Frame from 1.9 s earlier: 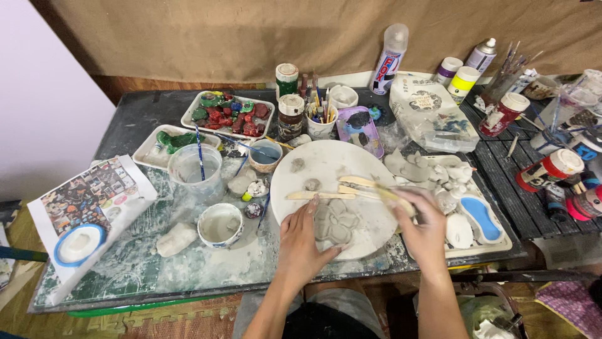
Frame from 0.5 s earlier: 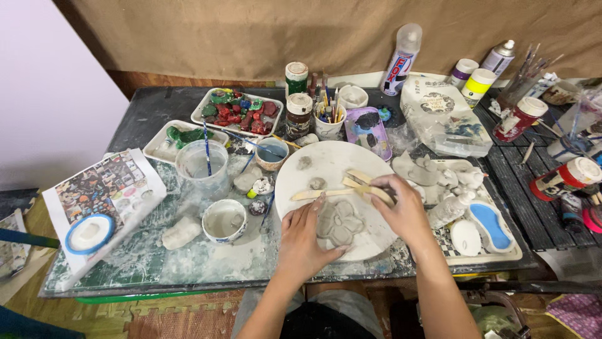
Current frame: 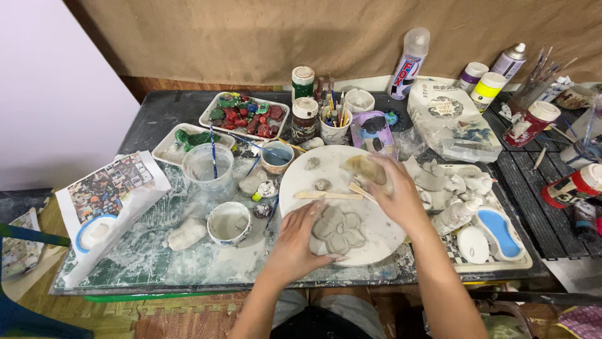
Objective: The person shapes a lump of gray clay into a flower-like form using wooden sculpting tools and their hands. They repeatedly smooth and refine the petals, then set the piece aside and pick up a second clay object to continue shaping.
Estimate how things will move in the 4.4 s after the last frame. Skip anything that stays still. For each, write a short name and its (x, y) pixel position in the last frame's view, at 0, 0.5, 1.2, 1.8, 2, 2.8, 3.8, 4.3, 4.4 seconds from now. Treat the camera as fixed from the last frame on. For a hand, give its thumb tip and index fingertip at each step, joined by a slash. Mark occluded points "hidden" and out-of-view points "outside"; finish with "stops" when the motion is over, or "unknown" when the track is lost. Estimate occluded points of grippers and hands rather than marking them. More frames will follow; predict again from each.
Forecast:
gray clay flower: (339, 231) (341, 230) (342, 228) (344, 222) (346, 222) (425, 223) (368, 159) (350, 162) (349, 162)
round yellow clay-stained sponge: (365, 169) (374, 171) (374, 171) (374, 171) (374, 171) (377, 174) (357, 222) stops
left hand: (334, 260)/(320, 201) (336, 261)/(322, 207) (334, 259)/(322, 215) (341, 256)/(318, 206) (344, 256)/(315, 210) (354, 198)/(355, 165) (351, 239)/(351, 219) stops
right hand: (367, 184)/(372, 157) (357, 256)/(366, 210) (365, 259)/(376, 216) (389, 242)/(372, 210) (381, 238)/(368, 206) (459, 241)/(445, 207) (387, 151)/(377, 143) (363, 138)/(354, 142) (364, 138)/(354, 144)

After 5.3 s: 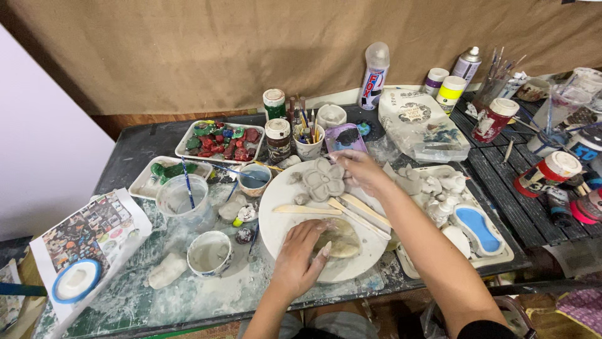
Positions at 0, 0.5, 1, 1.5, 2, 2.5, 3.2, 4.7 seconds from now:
gray clay flower: (323, 179) (323, 183) (395, 165) (427, 236) (344, 243) (339, 235) (339, 236) (114, 310)
round white sponge: (457, 242) (457, 242) (457, 242) (457, 242) (457, 242) (457, 242) (464, 242) (216, 250)
left hand: (326, 251)/(325, 225) (316, 251)/(322, 220) (298, 239)/(307, 210) (325, 244)/(332, 211) (313, 238)/(338, 215) (311, 227)/(336, 205) (309, 227)/(334, 206) outside/(84, 288)
right hand: (337, 159)/(330, 157) (334, 168)/(329, 164) (430, 156)/(411, 150) (470, 248)/(436, 219) (364, 244)/(371, 210) (464, 258)/(496, 245) (465, 251)/(477, 236) (215, 259)/(211, 244)

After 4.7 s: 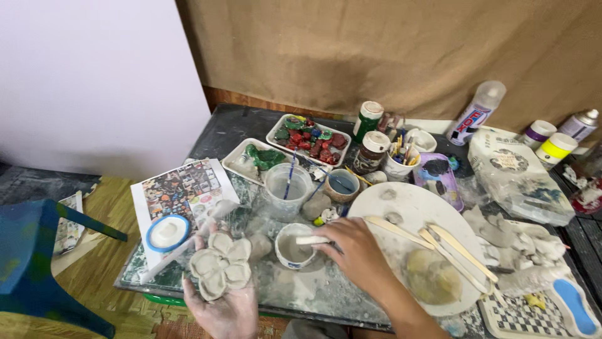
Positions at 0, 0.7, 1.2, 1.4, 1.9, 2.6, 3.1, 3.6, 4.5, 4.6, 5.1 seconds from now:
gray clay flower: (221, 265) (240, 258) (324, 255) (399, 273) (484, 305) (421, 271) (420, 271) (422, 273) (433, 279) (427, 278) (446, 284)
round white sponge: (312, 240) (293, 241) (283, 238) stops
small white spray bottle: (529, 281) (529, 281) (529, 281) (529, 281) (536, 280) (492, 186) (481, 187) (484, 188) (511, 194) stops
leaf-shaped clay piece: (487, 252) (487, 252) (487, 252) (487, 252) (487, 252) (487, 252) (487, 252) (487, 252) (482, 251) (485, 249) (549, 323)
left hand: (181, 276)/(198, 235) (204, 263)/(224, 226) (294, 246)/(315, 220) (368, 253)/(396, 234) (448, 273)/(488, 266) (392, 255)/(420, 236) (391, 253)/(420, 237) (394, 255)/(420, 240) (404, 260)/(435, 243) (400, 260)/(426, 245) (418, 263)/(448, 246)
right hand: (316, 248)/(316, 233) (294, 243)/(293, 228) (393, 290)/(391, 271) (488, 322)/(504, 309) (522, 290)/(551, 282) (484, 188)/(496, 175) (474, 186)/(481, 177) (470, 192)/(484, 181) (468, 256)/(497, 248) (471, 256)/(499, 252) outside/(547, 312)

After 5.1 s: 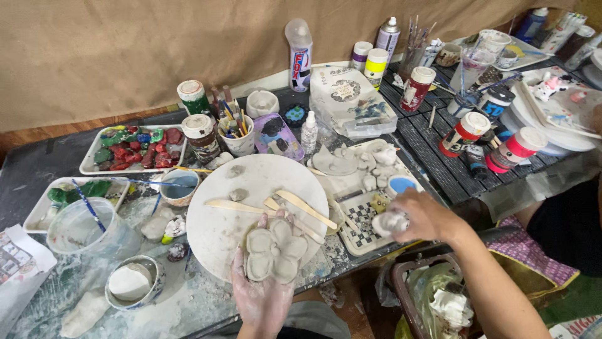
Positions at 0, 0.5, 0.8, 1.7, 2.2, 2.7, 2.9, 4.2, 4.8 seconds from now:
gray clay flower: (274, 251) (276, 252) (273, 254) (280, 254) (283, 252) (291, 253) (290, 253) (292, 236) (303, 211)
wooden sculpting tool with dark middle: (345, 218) (345, 218) (345, 218) (345, 218) (345, 218) (345, 218) (345, 218) (343, 203) (385, 169)
small gray clay bit: hidden hidden hidden (371, 214) (413, 175) (408, 161) (408, 154) hidden hidden
left hand: (240, 247)/(266, 214) (243, 248)/(271, 214) (240, 249)/(268, 215) (247, 248)/(273, 216) (249, 246)/(277, 217) (258, 245)/(286, 219) (257, 246)/(285, 221) (259, 230)/(286, 200) (273, 203)/(298, 180)
right hand: (396, 239)/(390, 213) (384, 216)/(385, 194) (376, 216)/(373, 203) (370, 228)/(367, 212) (400, 182)/(400, 176) (403, 164)/(403, 159) (403, 159)/(403, 154) (343, 217)/(349, 201) (387, 176)/(386, 166)

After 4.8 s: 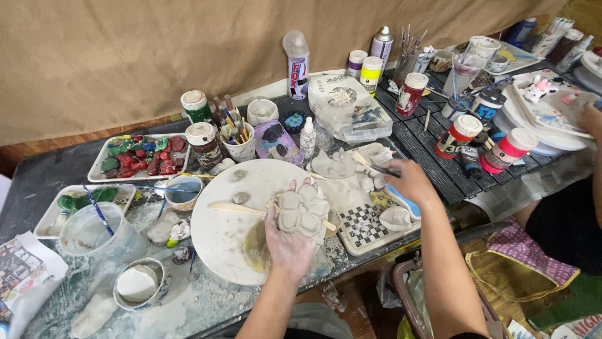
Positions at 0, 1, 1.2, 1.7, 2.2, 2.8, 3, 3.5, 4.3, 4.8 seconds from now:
gray clay flower: (302, 211) (215, 234) (184, 249) (70, 310) outside (213, 263) (265, 250) (366, 240) (355, 215) (354, 213)
wooden sculpting tool with dark middle: (381, 170) (314, 170) (322, 173) (240, 225) (154, 265) (170, 265) stops
left hand: (272, 204)/(296, 181) (180, 238)/(200, 201) (145, 258)/(163, 218) outside/(36, 285) outside/(2, 314) (178, 266)/(202, 230) (234, 246)/(259, 216) (340, 228)/(365, 217) (337, 211)/(353, 204) (338, 210)/(351, 201)
right hand: (383, 178)/(382, 168) (316, 174)/(318, 169) (325, 184)/(328, 171) (226, 238)/(232, 218) (156, 264)/(156, 241) (229, 302)/(239, 230) (273, 293)/(291, 225) (379, 268)/(390, 221) (363, 238)/(343, 194) (361, 228)/(340, 193)

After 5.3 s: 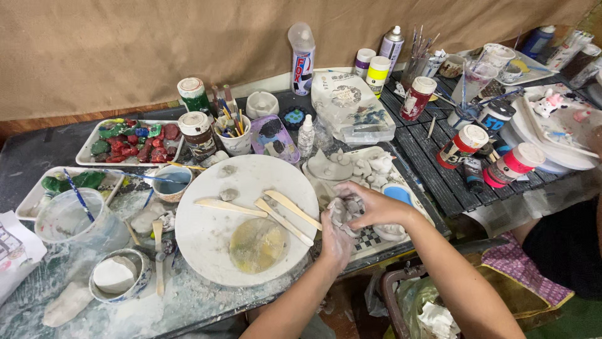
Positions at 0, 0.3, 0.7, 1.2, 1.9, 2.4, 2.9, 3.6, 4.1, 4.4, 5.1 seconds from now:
gray clay flower: (347, 212) (348, 206) (339, 197) (335, 199) (342, 200) stops
thin yellowish clay-stained sponge: (322, 231) (322, 231) (322, 231) (326, 237) (332, 243) (325, 257) (176, 290) (169, 281) (175, 286) (174, 279) (172, 264)
left hand: (327, 209)/(345, 197) (334, 208)/(346, 201) (333, 224)/(333, 214) (321, 233)/(330, 228) (321, 248)/(333, 245) (325, 275)/(334, 262) (187, 311)/(172, 284) (165, 311)/(174, 304) (162, 296)/(164, 272) (172, 290)/(164, 265) (300, 198)/(300, 181)
right hand: (351, 227)/(334, 191) (350, 219)/(338, 188) (343, 213)/(332, 178) (339, 218)/(325, 185) (342, 243)/(338, 235) (361, 279)/(358, 259) (202, 289)/(194, 258) (195, 276)/(196, 260) (189, 325)/(173, 307) (191, 317)/(181, 296) (355, 190)/(357, 151)

